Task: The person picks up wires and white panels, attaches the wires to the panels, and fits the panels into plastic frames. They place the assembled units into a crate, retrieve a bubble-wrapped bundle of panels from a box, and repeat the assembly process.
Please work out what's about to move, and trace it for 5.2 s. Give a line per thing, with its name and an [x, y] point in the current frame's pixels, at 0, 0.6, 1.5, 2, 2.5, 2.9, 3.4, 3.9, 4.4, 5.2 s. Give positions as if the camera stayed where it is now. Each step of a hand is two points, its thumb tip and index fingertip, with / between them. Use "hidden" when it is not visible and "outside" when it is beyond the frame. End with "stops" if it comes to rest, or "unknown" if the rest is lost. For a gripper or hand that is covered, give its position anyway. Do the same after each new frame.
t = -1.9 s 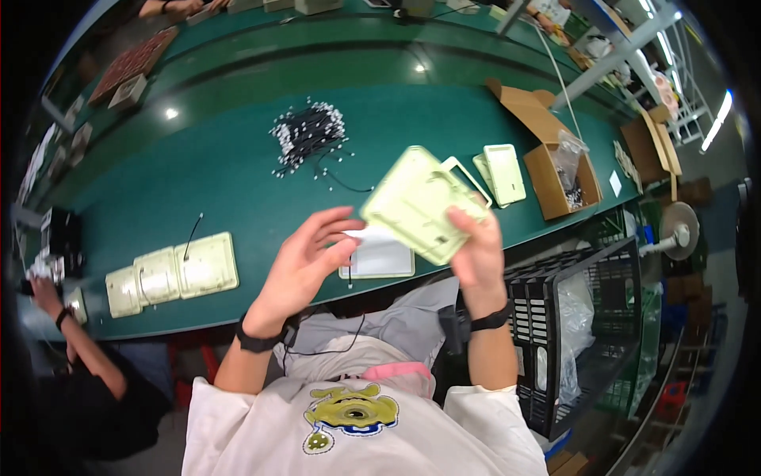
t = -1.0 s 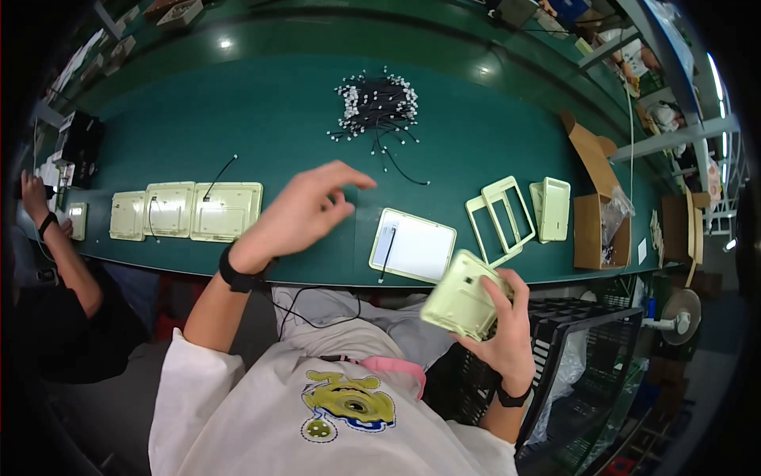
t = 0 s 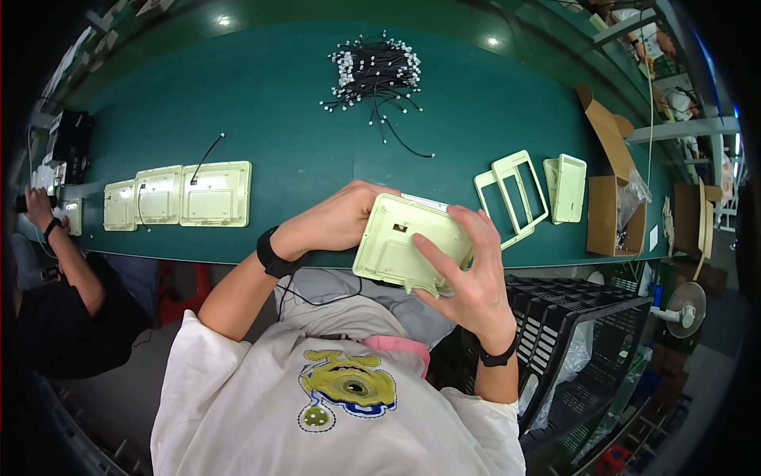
pale green plastic back cover: [417, 247] [421, 239] [411, 231] [412, 231] [409, 232] [413, 230] [414, 233] [312, 207] [243, 200] [236, 201]
left hand: [398, 226]/[413, 218] [395, 225]/[415, 217] [373, 259]/[393, 202] [368, 258]/[391, 203] [368, 257]/[390, 203] [367, 254]/[391, 200] [374, 255]/[388, 194] [295, 238]/[289, 185] [218, 254]/[211, 242] [373, 268]/[394, 247]

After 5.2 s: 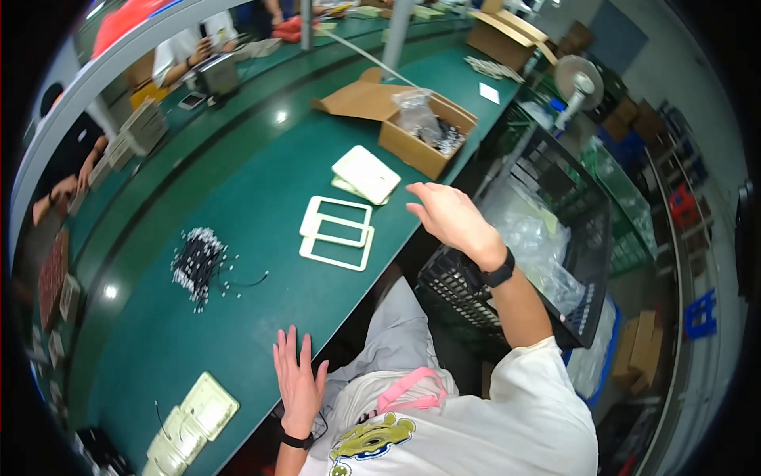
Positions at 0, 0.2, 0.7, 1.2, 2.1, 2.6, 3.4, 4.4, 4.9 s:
red bubble-wrapped bundle of panels: hidden hidden hidden hidden hidden [490, 435] [462, 363] [384, 358] [380, 358]
left hand: [318, 362]/[309, 339] [316, 360]/[312, 338] [412, 346]/[419, 341] [480, 363]/[487, 365] [358, 288]/[357, 285] [452, 368]/[446, 359] [442, 367]/[439, 340] [382, 376]/[377, 335] [373, 367]/[366, 340]
right hand: [409, 215]/[411, 197] [418, 299]/[415, 291] [456, 410]/[454, 404] [431, 460]/[432, 459] [416, 439]/[424, 441] [498, 442]/[499, 434] [481, 386]/[476, 331] [396, 336]/[400, 315] [394, 340]/[401, 329]

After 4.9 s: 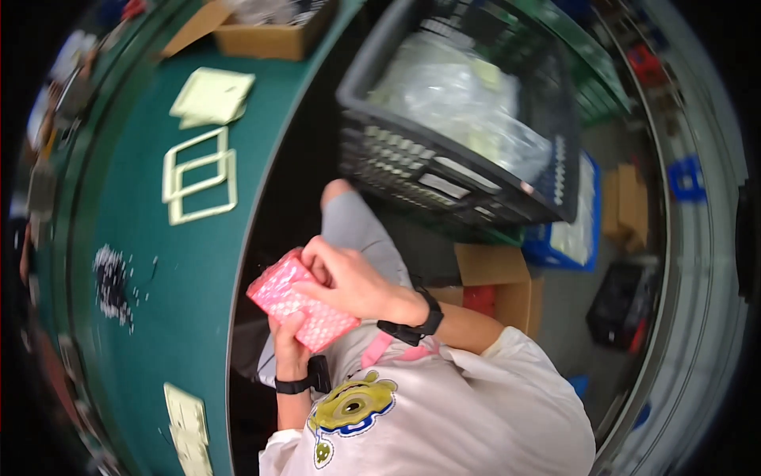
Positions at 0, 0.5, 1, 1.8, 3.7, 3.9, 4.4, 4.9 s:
red bubble-wrapped bundle of panels: [302, 302] [324, 289] [334, 297] [331, 278] [198, 309] [192, 305] [188, 309] [180, 285]
large black plastic crate: [458, 119] [458, 119] [451, 98] [443, 98] stops
left hand: [299, 314]/[291, 279] [315, 294]/[315, 268] [328, 302]/[322, 274] [324, 286]/[313, 257] [179, 306]/[177, 297] [177, 299]/[170, 292] [161, 322]/[166, 306] [137, 325]/[143, 292]
right hand: [301, 280]/[307, 262] [473, 227]/[501, 228] [462, 209]/[490, 205] [385, 271]/[387, 231] [200, 311]/[205, 299] [165, 312]/[171, 304] [163, 303]/[165, 282] [186, 273]/[190, 263]

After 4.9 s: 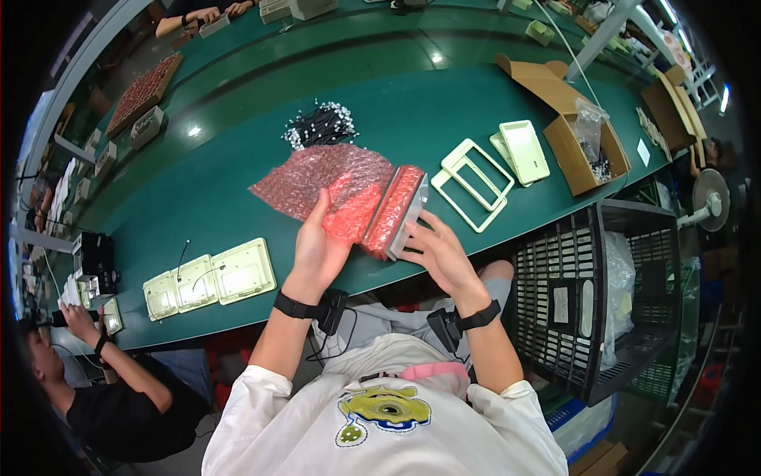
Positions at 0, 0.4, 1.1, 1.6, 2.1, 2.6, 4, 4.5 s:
red bubble-wrapped bundle of panels: [378, 212] [384, 208] [417, 99] [433, 100] [439, 105] stops
white rectangular panel: hidden hidden hidden hidden [355, 236] [399, 210] [387, 230] [387, 230]
white rectangular panel: hidden hidden hidden hidden hidden [363, 239] [312, 242] [315, 250]
black wire with white connectors: [365, 182] [365, 182] [365, 182] [365, 182] [365, 182] [365, 182] [365, 182] [350, 178]
left hand: [321, 189]/[351, 179] [356, 196]/[369, 188] [399, 78]/[409, 78] [367, 62]/[368, 69] [329, 247]/[314, 230] [354, 264]/[354, 208] [343, 283]/[331, 270] [300, 264]/[302, 254]
right hand: [410, 221]/[403, 212] [407, 208]/[391, 207] [436, 86]/[424, 87] [448, 110]/[466, 83] [373, 267]/[365, 222] [417, 244]/[414, 200] [323, 282]/[335, 225] [349, 210]/[347, 192]

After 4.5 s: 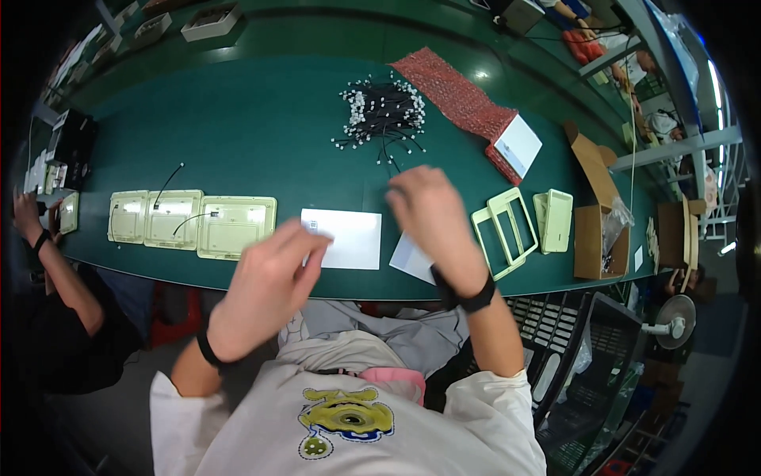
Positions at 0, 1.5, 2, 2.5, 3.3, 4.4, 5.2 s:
black wire with white connectors: [398, 174] [475, 205] [465, 202] [441, 231] [399, 319] [442, 235] hidden
black wire with white connectors: hidden [404, 151] [407, 129] [395, 203] [391, 277] [316, 217] [325, 172]
left hand: [321, 253]/[329, 244] [399, 139]/[397, 140] [389, 102]/[393, 108] [364, 140]/[369, 156] [367, 212]/[387, 230] [320, 263]/[322, 253] [313, 215]/[311, 215]
right hand: [385, 207]/[391, 187] [477, 213]/[446, 209] [466, 206]/[453, 200] [443, 235]/[437, 238] [401, 323]/[388, 318] [444, 231]/[440, 228] [432, 230]/[434, 229]

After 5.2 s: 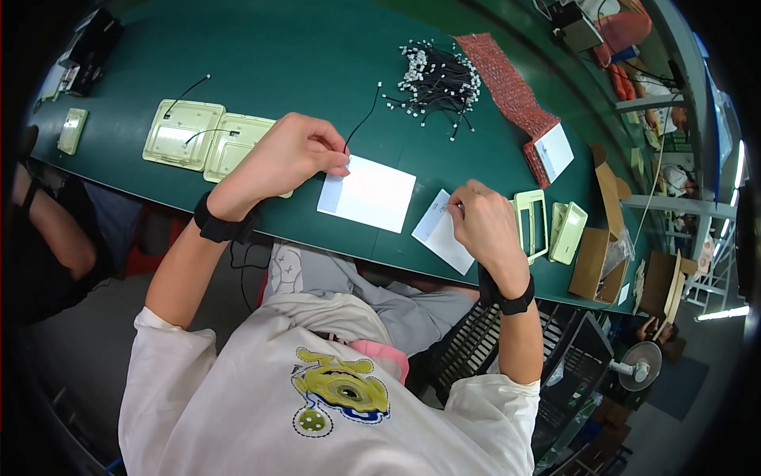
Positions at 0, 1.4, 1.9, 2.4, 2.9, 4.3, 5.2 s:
black wire with white connectors: [365, 118] [366, 126] [364, 130] [350, 130] [338, 139] [360, 147] [345, 140]
left hand: [341, 159]/[338, 160] [342, 159]/[336, 162] [336, 161]/[332, 159] [330, 165]/[327, 163] stops
right hand: [455, 206]/[457, 205] [455, 218]/[452, 215] [453, 220]/[449, 214] [450, 218]/[446, 211] [447, 216]/[445, 212] [455, 212]/[454, 208] [441, 214]/[438, 207]

